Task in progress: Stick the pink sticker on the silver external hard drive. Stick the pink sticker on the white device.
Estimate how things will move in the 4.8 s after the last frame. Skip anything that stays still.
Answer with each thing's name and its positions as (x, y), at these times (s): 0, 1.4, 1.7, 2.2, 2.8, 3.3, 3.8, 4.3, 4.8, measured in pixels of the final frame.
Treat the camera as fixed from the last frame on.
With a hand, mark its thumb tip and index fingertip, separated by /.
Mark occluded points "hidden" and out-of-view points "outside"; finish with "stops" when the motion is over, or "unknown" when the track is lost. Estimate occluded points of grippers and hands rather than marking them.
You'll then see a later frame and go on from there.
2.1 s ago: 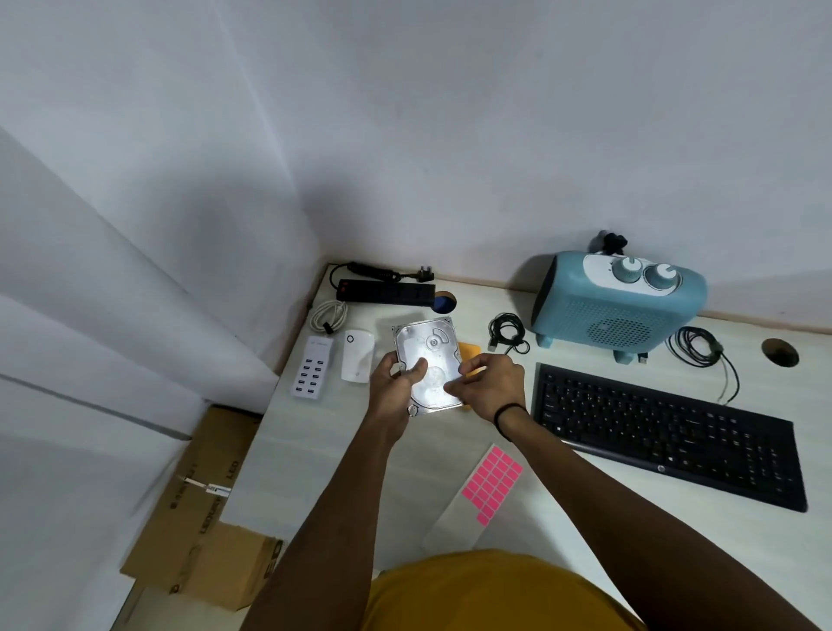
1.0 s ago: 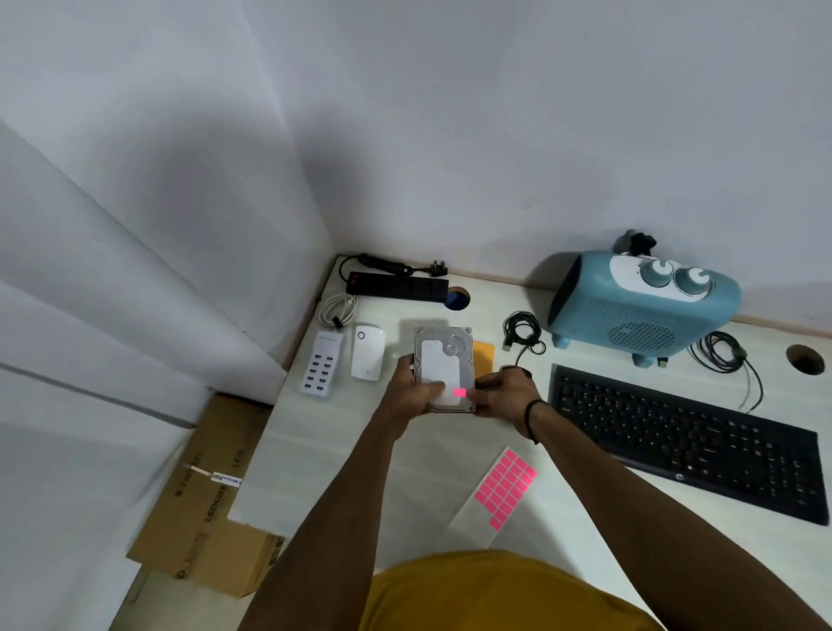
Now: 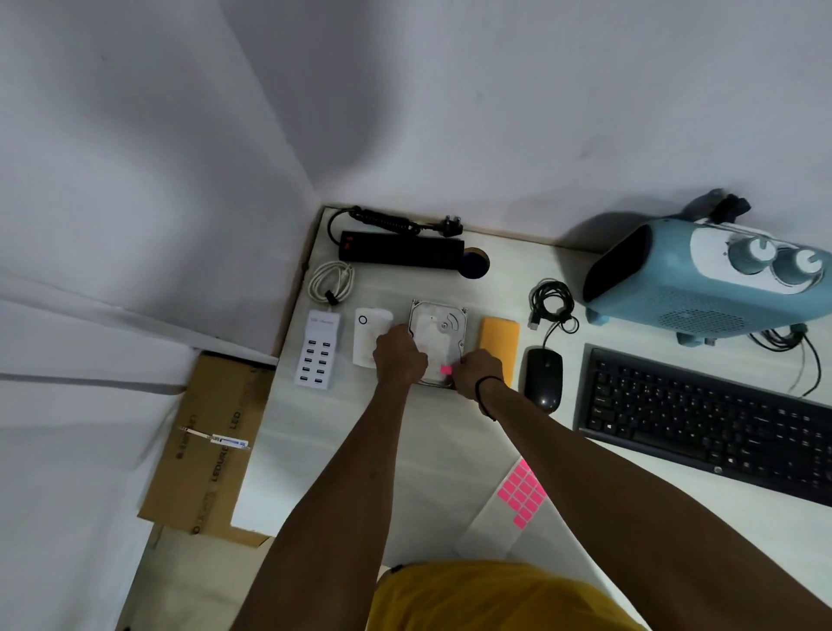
sheet of pink stickers: (507, 513) (507, 513) (507, 513) (516, 513) (531, 505) (527, 507) (520, 506) (516, 498) (489, 497)
left hand: (421, 357)/(410, 343) (491, 448)/(482, 428) (497, 498)/(482, 472) (512, 517)/(501, 509) (527, 510)/(529, 508) (521, 514)/(523, 509) (512, 511)/(518, 511) (509, 504)/(513, 501) (487, 501)/(471, 495)
right hand: (456, 364)/(460, 372) (553, 465)/(525, 444) (542, 524)/(526, 499) (528, 537)/(526, 503) (545, 518)/(546, 509) (543, 515)/(542, 512) (530, 520)/(534, 517) (546, 511)/(544, 515) (530, 501)/(528, 493)

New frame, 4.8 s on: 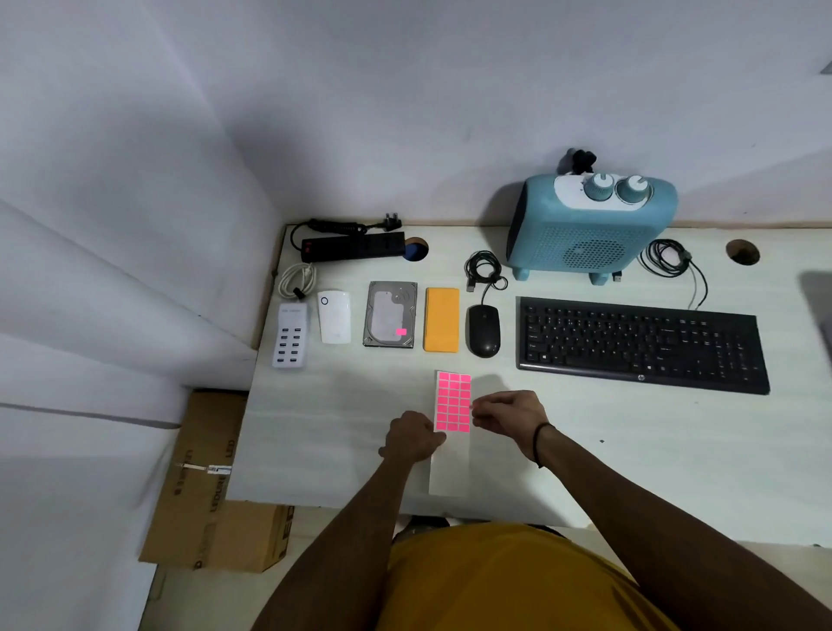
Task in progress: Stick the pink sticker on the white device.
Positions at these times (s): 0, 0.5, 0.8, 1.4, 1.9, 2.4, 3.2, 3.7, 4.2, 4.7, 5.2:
small white device with a ring button: (334, 316) (334, 316) (335, 309) (366, 306) (398, 309) (400, 314) (390, 328) (356, 336) (344, 311) stops
pink sticker: (472, 409) (415, 350) (391, 330) (388, 298) (403, 287) (405, 290) (396, 305) (362, 320) (347, 296) stops
left hand: (448, 433)/(435, 435) (377, 346)/(364, 344) (349, 311)/(309, 300) (385, 300)/(359, 281) (416, 305)/(393, 278) (416, 310)/(393, 279) (379, 305)/(382, 290) (343, 317)/(343, 316) (330, 316)/(335, 296) (331, 321)/(313, 297) (417, 380)/(416, 354)
right hand: (475, 413)/(474, 409) (412, 351)/(414, 343) (389, 331)/(392, 326) (389, 297)/(399, 286) (402, 287)/(437, 270) (401, 286)/(431, 273) (407, 306)/(403, 301) (366, 335)/(360, 330) (353, 309)/(354, 300) (361, 314)/(366, 299) (457, 385)/(450, 363)

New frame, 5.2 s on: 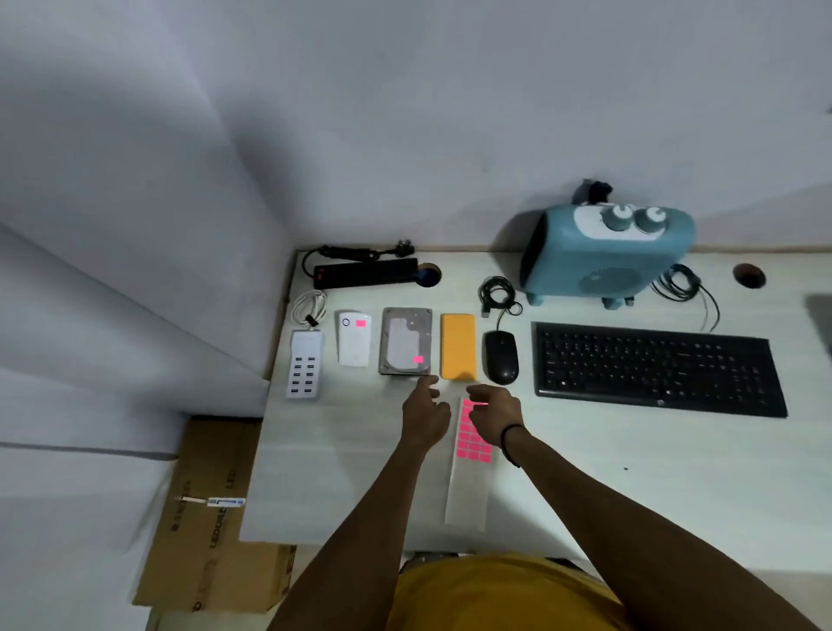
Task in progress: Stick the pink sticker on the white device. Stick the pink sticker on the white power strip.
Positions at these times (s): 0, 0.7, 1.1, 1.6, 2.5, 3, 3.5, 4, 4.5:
sheet of pink stickers: (471, 463) (476, 469) (493, 459) (501, 450) (503, 482) stops
pink sticker: hidden hidden hidden hidden hidden (391, 413) (347, 365) (339, 354) (314, 361)
left hand: (439, 411)/(436, 383) (472, 470)/(466, 466) (491, 458)/(486, 453) (500, 448)/(502, 440) (467, 473)/(466, 470) (363, 426)/(368, 425) (315, 366)/(300, 359) (315, 359)/(285, 340) (285, 372)/(296, 355)
right hand: (481, 415)/(471, 391) (504, 499)/(492, 455) (498, 455)/(490, 446) (513, 443)/(506, 442) (490, 458)/(488, 454) (389, 416)/(393, 404) (349, 371)/(347, 368) (342, 355)/(340, 354) (319, 359)/(315, 361)

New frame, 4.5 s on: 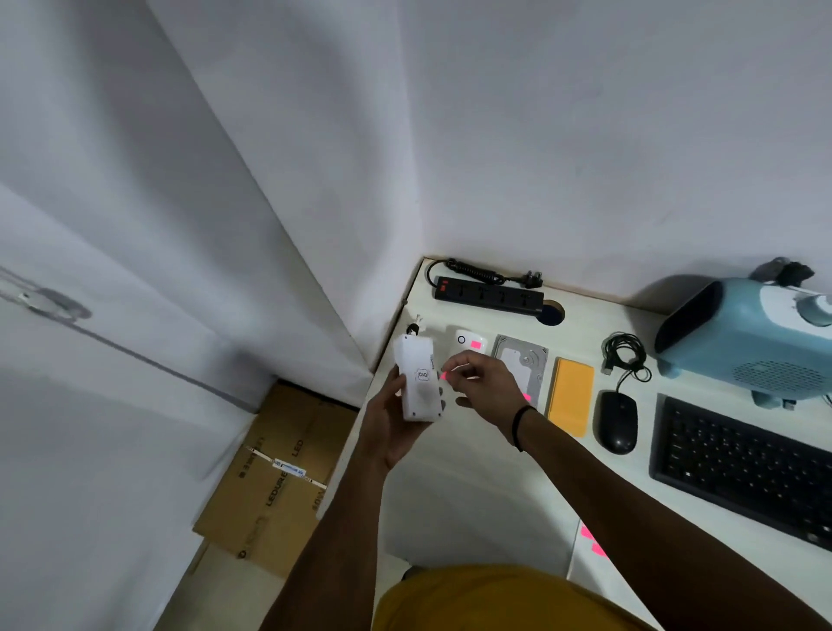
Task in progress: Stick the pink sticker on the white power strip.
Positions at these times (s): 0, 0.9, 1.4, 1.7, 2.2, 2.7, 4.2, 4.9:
white USB power strip with cord: (417, 377) (449, 421) (451, 440) (449, 434) (438, 428) (414, 378) (397, 374) (397, 374)
pink sticker: (443, 376) (443, 407) (441, 410) (440, 412) (446, 409) hidden hidden hidden
left hand: (410, 378)/(419, 362) (430, 430)/(450, 409) (451, 411)/(455, 398) (425, 404)/(457, 404) (434, 409)/(453, 409) (427, 382)/(406, 363) (529, 408)/(513, 383) (595, 536)/(578, 526)
right hand: (449, 375)/(445, 376) (440, 406)/(477, 371) (455, 418)/(467, 418) (461, 416)/(459, 418) (471, 350)/(466, 361) (426, 308)/(436, 313) (538, 391)/(540, 378) (623, 605)/(613, 548)

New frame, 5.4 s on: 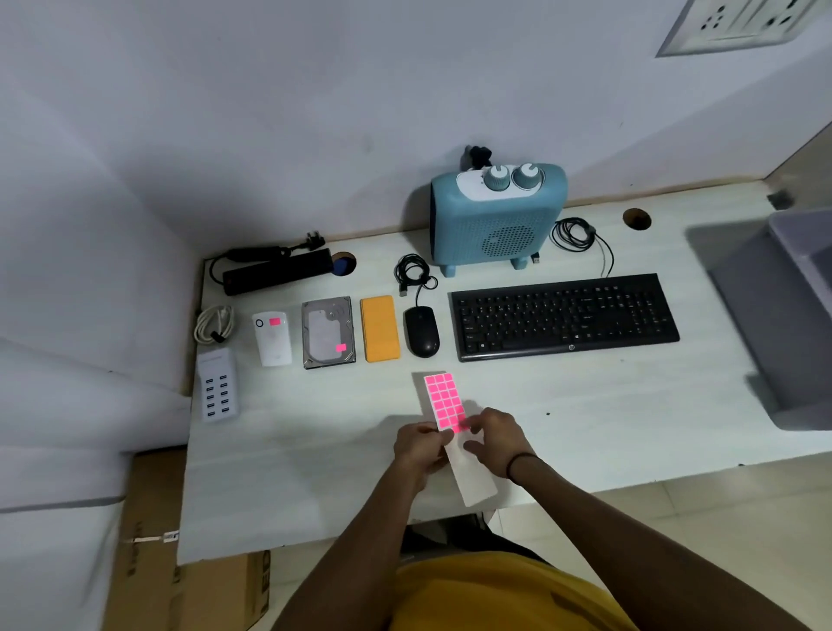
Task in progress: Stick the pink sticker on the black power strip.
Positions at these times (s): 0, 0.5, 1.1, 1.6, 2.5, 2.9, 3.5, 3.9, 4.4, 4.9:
sheet of pink stickers: (458, 437) (449, 409) (428, 410) (409, 444) (405, 422) stops
black power strip with cord: (277, 272) (277, 272) (277, 272) (277, 272) (277, 272) (278, 268) (272, 249) (244, 228) (277, 264) (298, 269)
pink sticker: hidden hidden (439, 389) (418, 399) (307, 266) (308, 257) (311, 244) (298, 216) (275, 216) (280, 216)
left hand: (452, 435)/(452, 431) (438, 403)/(443, 404) (411, 402)/(418, 404) (393, 440)/(398, 441) (274, 284)/(268, 277) (268, 283)/(275, 239) (274, 270)/(267, 232) (267, 223)/(274, 225) (256, 217)/(320, 248) (278, 217)/(338, 236)
right hand: (466, 440)/(462, 419) (440, 408)/(447, 396) (440, 391)/(438, 395) (420, 398)/(421, 398) (309, 271)/(307, 266) (308, 260)/(308, 258) (312, 246)/(316, 246) (299, 221)/(304, 218) (280, 219)/(280, 214) (276, 213)/(305, 196)

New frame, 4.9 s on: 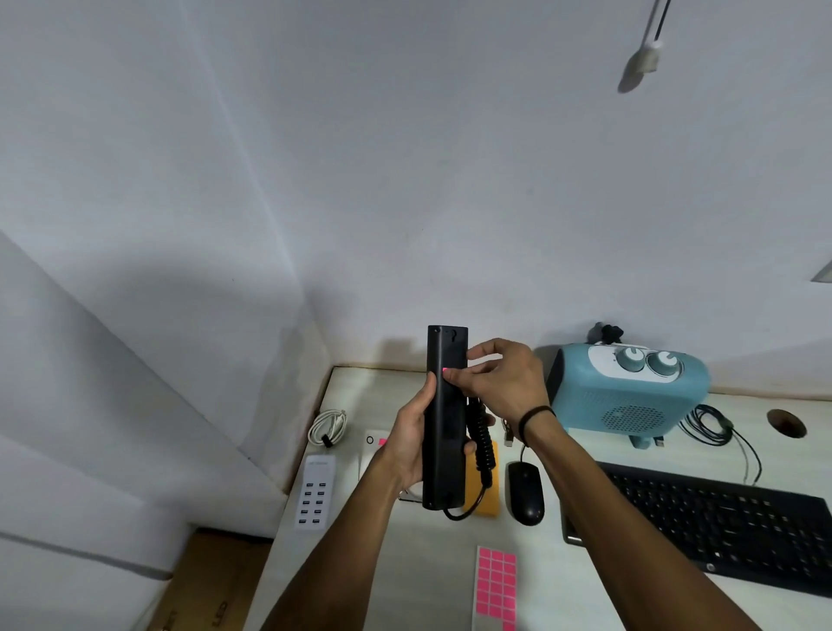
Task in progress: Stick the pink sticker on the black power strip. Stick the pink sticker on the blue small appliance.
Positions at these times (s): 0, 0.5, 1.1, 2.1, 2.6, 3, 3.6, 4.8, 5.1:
sheet of pink stickers: (495, 599) (495, 599) (495, 599) (495, 599) (495, 599) (495, 599) (495, 599) outside outside
black power strip with cord: (446, 416) (444, 417) (439, 431) (417, 400) (398, 378) (405, 386) (402, 387) (403, 403) (403, 403)
left hand: (444, 371)/(484, 393) (442, 368)/(485, 407) (450, 372)/(477, 408) (441, 377)/(439, 374) (418, 399)/(413, 367) (419, 409)/(416, 376) (427, 412)/(430, 371) (503, 626)/(484, 630) outside
right hand: (445, 369)/(470, 357) (444, 367)/(450, 354) (449, 380)/(446, 372) (447, 340)/(435, 357) (437, 393)/(442, 377) (434, 400)/(444, 383) (448, 412)/(451, 392) outside/(510, 622) outside/(515, 627)

